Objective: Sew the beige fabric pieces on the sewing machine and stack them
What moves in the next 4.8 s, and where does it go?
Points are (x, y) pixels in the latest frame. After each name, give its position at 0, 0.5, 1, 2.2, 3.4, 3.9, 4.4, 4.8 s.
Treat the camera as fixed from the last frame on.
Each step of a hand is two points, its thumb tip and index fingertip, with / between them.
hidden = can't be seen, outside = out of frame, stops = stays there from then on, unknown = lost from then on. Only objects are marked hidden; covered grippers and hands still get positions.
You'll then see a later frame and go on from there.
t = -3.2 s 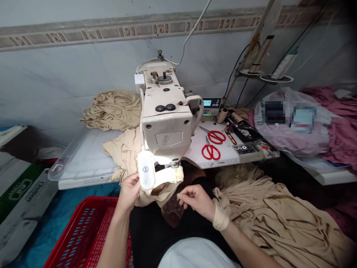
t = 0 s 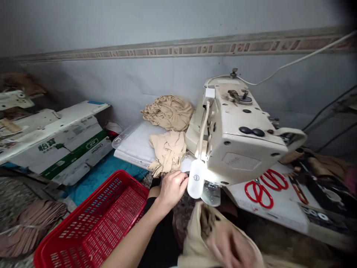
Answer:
beige fabric piece: hidden (169, 151) (169, 151) (189, 230) hidden hidden (211, 237) (200, 228)
left hand: (187, 179)/(187, 185) (181, 163)/(184, 163) (183, 159)/(182, 157) (193, 234)/(187, 233) unknown

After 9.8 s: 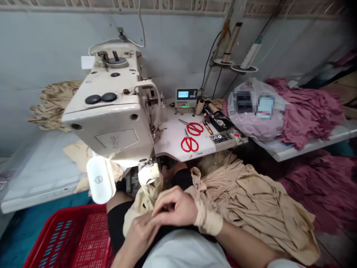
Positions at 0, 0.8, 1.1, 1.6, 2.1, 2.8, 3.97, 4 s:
beige fabric piece: (144, 199) (155, 201) (147, 211) (153, 211) (151, 211) (156, 209) (148, 198) (148, 199)
left hand: (156, 224)/(161, 224) (115, 219)/(115, 227) (149, 210)/(150, 219) (151, 210)/(152, 214) (151, 214)/(150, 220) (153, 205)/(152, 211) (139, 191)/(141, 186) (139, 193)/(142, 186)
right hand: (153, 221)/(153, 214) (178, 162)/(184, 168) (150, 212)/(151, 209) (158, 215)/(162, 216) (161, 212)/(156, 202) (160, 202)/(162, 203) (157, 183)/(161, 188) (157, 184)/(161, 190)

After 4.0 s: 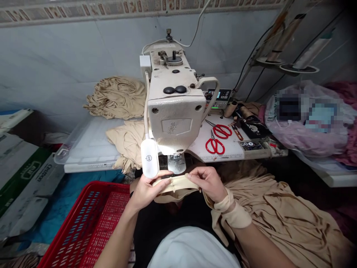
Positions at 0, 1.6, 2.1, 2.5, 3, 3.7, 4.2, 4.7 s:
beige fabric piece: (176, 187) (177, 174) (170, 175) (184, 212) (182, 193) (179, 184) (182, 172) (176, 173)
left hand: (168, 179)/(170, 174) (163, 164)/(162, 166) (165, 174)/(163, 179) (180, 199)/(179, 195) (175, 182)/(174, 188) (169, 171)/(168, 175) (172, 156)/(164, 161) (162, 164)/(158, 166)
right hand: (186, 175)/(188, 181) (192, 166)/(192, 165) (177, 189)/(175, 180) (176, 216)/(188, 215) (186, 186)/(184, 190) (186, 169)/(186, 175) (191, 155)/(191, 160) (192, 161)/(191, 165)

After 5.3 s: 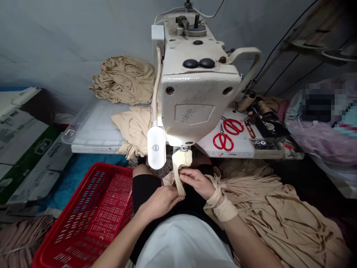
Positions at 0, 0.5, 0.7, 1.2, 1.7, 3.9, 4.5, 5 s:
beige fabric piece: (180, 171) (207, 179) (212, 186) (223, 193) (229, 188) hidden hidden hidden
beige fabric piece: hidden hidden hidden hidden hidden (131, 136) (133, 136) (135, 167)
left hand: (185, 198)/(182, 203) (190, 198)/(193, 199) (213, 224)/(220, 210) (245, 251)/(251, 226) (195, 206)/(197, 189) (130, 147)/(132, 149) (135, 148)/(134, 153) (154, 176)/(153, 175)
right hand: (181, 178)/(173, 176) (234, 173)/(229, 162) (249, 170)/(248, 156) (269, 175)/(271, 164) unknown

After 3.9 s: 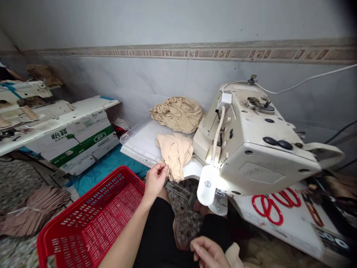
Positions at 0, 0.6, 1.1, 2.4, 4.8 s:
beige fabric piece: (174, 158) (175, 158) (175, 189) (210, 233) hidden
left hand: (170, 168)/(170, 170) (174, 170)/(170, 173) (191, 207)/(187, 205) (206, 224)/(206, 218) unknown

